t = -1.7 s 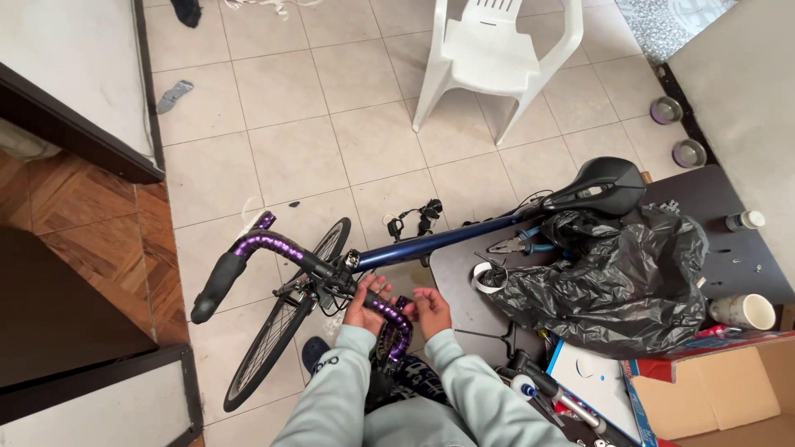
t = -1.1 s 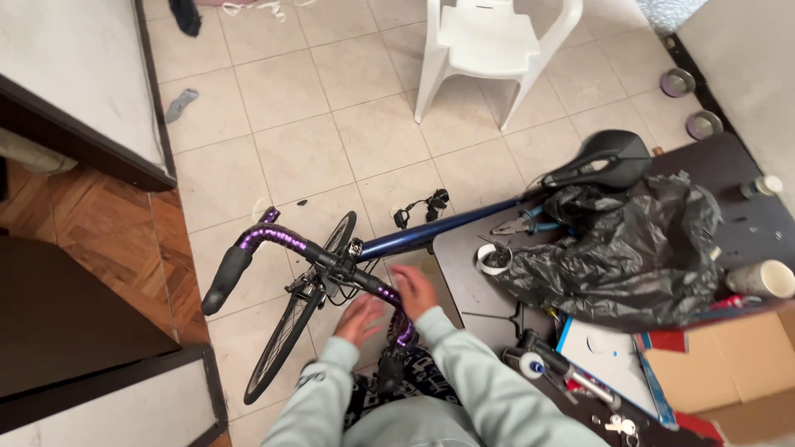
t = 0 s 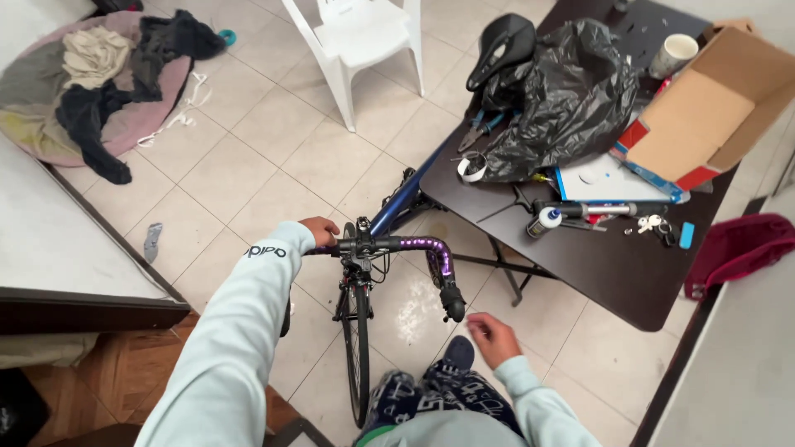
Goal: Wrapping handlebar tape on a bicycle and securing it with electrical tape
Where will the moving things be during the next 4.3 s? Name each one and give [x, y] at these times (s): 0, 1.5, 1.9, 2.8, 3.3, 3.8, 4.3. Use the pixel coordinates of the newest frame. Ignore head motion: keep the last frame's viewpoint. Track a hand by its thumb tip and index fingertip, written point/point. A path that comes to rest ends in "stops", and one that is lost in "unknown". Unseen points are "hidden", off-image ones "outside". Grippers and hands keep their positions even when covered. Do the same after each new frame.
left hand: [333, 242]/[337, 234] [336, 250]/[345, 244] [335, 251]/[343, 245] [338, 246]/[328, 246] [340, 245]/[332, 245] [342, 232]/[334, 244] [339, 250]/[334, 254]
right hand: [470, 327]/[466, 320] [343, 265]/[339, 265] [339, 270]/[339, 269] [343, 265]/[344, 265] [332, 260]/[331, 263] [330, 261]/[330, 257] [386, 254]/[400, 214]

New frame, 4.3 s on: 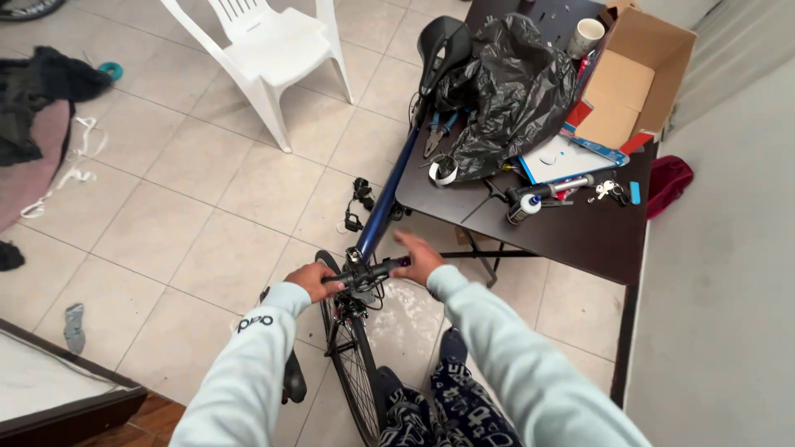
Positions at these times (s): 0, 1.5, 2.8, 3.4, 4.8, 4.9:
blue road bicycle with purple handlebar: [375, 226] [374, 228] [387, 227] [387, 252] [386, 226] [384, 228]
left hand: [342, 285]/[337, 291] [345, 288]/[340, 287] [309, 304]/[279, 276] [389, 370]/[377, 345] [448, 305]/[439, 283] [449, 301]/[439, 281]
right hand: [391, 277]/[394, 233] [394, 287]/[390, 279] [505, 287]/[537, 255] [492, 332]/[483, 317] [465, 292]/[453, 277] [461, 298]/[457, 283]

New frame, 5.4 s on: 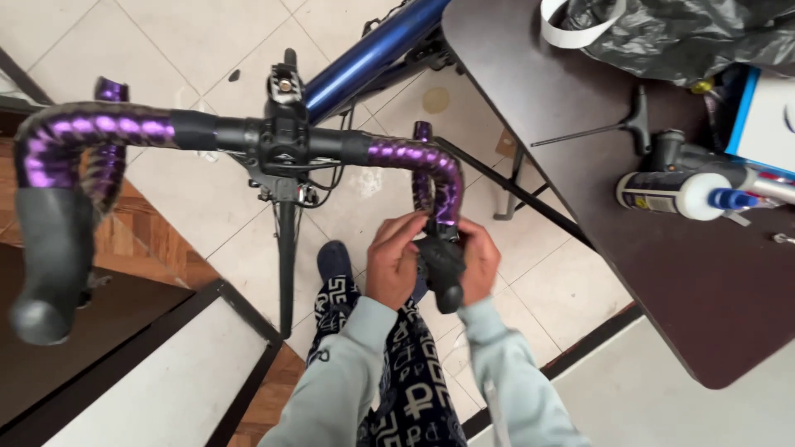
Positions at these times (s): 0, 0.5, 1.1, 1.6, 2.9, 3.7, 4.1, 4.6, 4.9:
blue road bicycle with purple handlebar: [352, 72] [352, 58] [353, 69] [348, 65] [346, 64] [369, 41] stops
left hand: [407, 233]/[425, 212] [422, 234]/[426, 195] [412, 226]/[428, 204] [425, 217]/[428, 194] [434, 232]/[437, 189] [337, 192]/[351, 191] [364, 208]/[375, 201] [370, 189]/[377, 192] [369, 180]/[381, 181]
right hand: [479, 236]/[457, 225] [428, 252]/[446, 207] [437, 238]/[445, 216] [458, 222]/[444, 213] [460, 229]/[460, 208] [448, 184]/[433, 176] [345, 130]/[358, 134] [364, 136]/[371, 146] [362, 167]/[352, 174]

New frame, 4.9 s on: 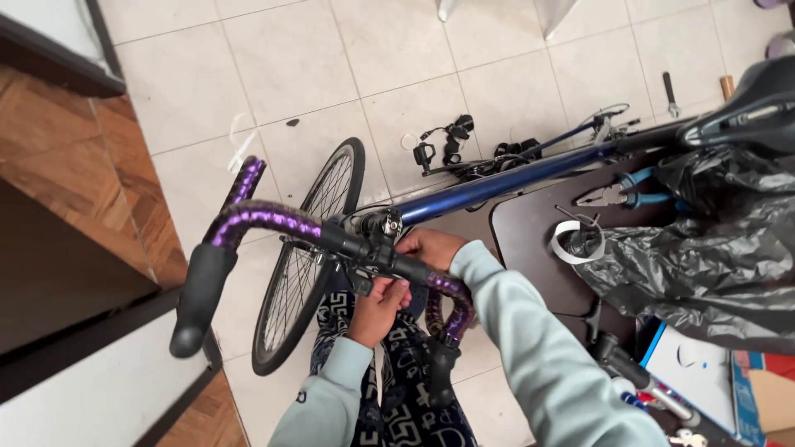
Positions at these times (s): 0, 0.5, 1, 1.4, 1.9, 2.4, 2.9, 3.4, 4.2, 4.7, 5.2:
strip of black electrical tape: hidden [408, 289] [428, 248] [418, 267] [407, 291] [417, 288] [410, 287] [407, 288] hidden hidden hidden
left hand: [403, 283]/[409, 285] [402, 309]/[415, 313] [426, 316]/[431, 292] [399, 296]/[388, 264] [405, 295]/[414, 301] [414, 308]/[402, 333] [400, 297]/[399, 319] [400, 291]/[405, 303] [397, 275]/[408, 278] [393, 269]/[408, 280] [396, 276]/[405, 294]
right hand: [404, 274]/[395, 276] [427, 290]/[426, 275] [441, 247]/[421, 234] [399, 249]/[405, 251] [419, 270]/[421, 276] [434, 266]/[415, 260] [424, 267]/[408, 266] [415, 282]/[410, 266] [412, 284]/[418, 263] [407, 293]/[403, 250] [414, 261]/[410, 254]

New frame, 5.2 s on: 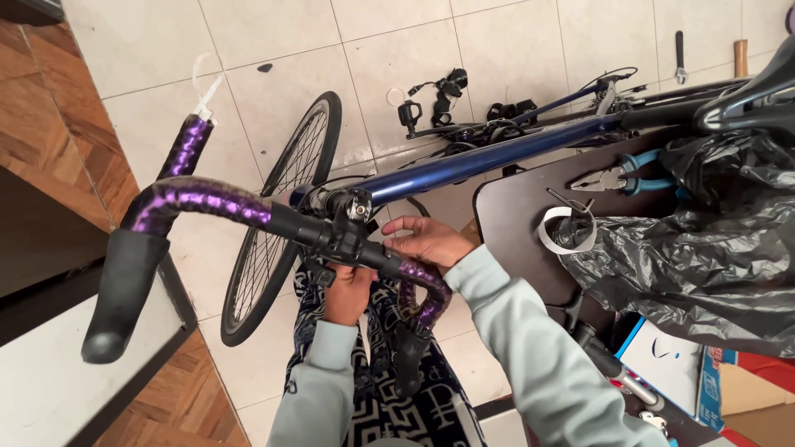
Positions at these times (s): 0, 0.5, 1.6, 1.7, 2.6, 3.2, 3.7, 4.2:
strip of black electrical tape: hidden [374, 225] [387, 237] [390, 235] [425, 207] [412, 218] [403, 256] [397, 269]
left hand: [366, 255]/[375, 274] [376, 250]/[379, 277] [384, 275]/[387, 267] [384, 275]/[388, 266] [391, 281]/[391, 250] [387, 277]/[387, 243] [390, 277]/[395, 248] [381, 268]/[392, 260]
right hand: [385, 241]/[382, 232] [384, 246]/[375, 238] [383, 238]/[382, 230] [386, 236]/[390, 225] [401, 239]/[402, 219] [401, 221]/[408, 201] [399, 257]/[399, 248] [383, 294]/[380, 301]

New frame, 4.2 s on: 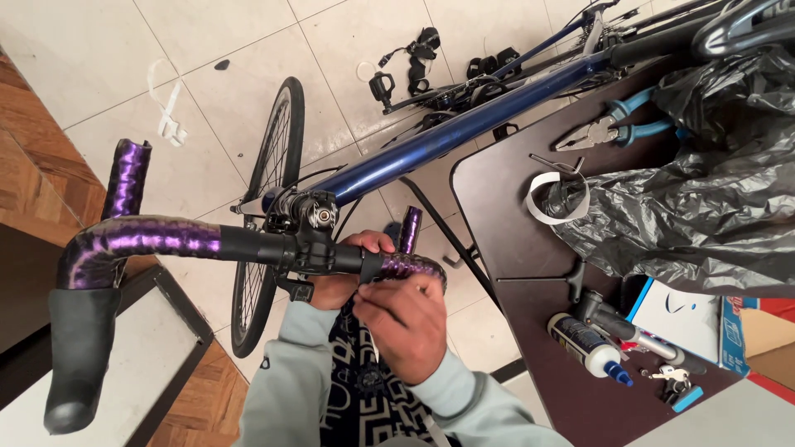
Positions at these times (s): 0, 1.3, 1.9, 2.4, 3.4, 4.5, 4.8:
strip of black electrical tape: [369, 268] [363, 262] [367, 258] [359, 224] [363, 246] [371, 261] hidden
left hand: [361, 264]/[372, 254] [353, 268]/[362, 268] [361, 262]/[363, 260] [357, 254]/[351, 228] [361, 274]/[355, 243] [367, 284]/[357, 213] [383, 253]/[347, 218]
right hand: [359, 297]/[356, 306] [354, 283]/[354, 244] [351, 239]/[338, 247] [357, 244]/[352, 224] [366, 245]/[364, 230] [429, 241]/[421, 238] [430, 237]/[429, 224]

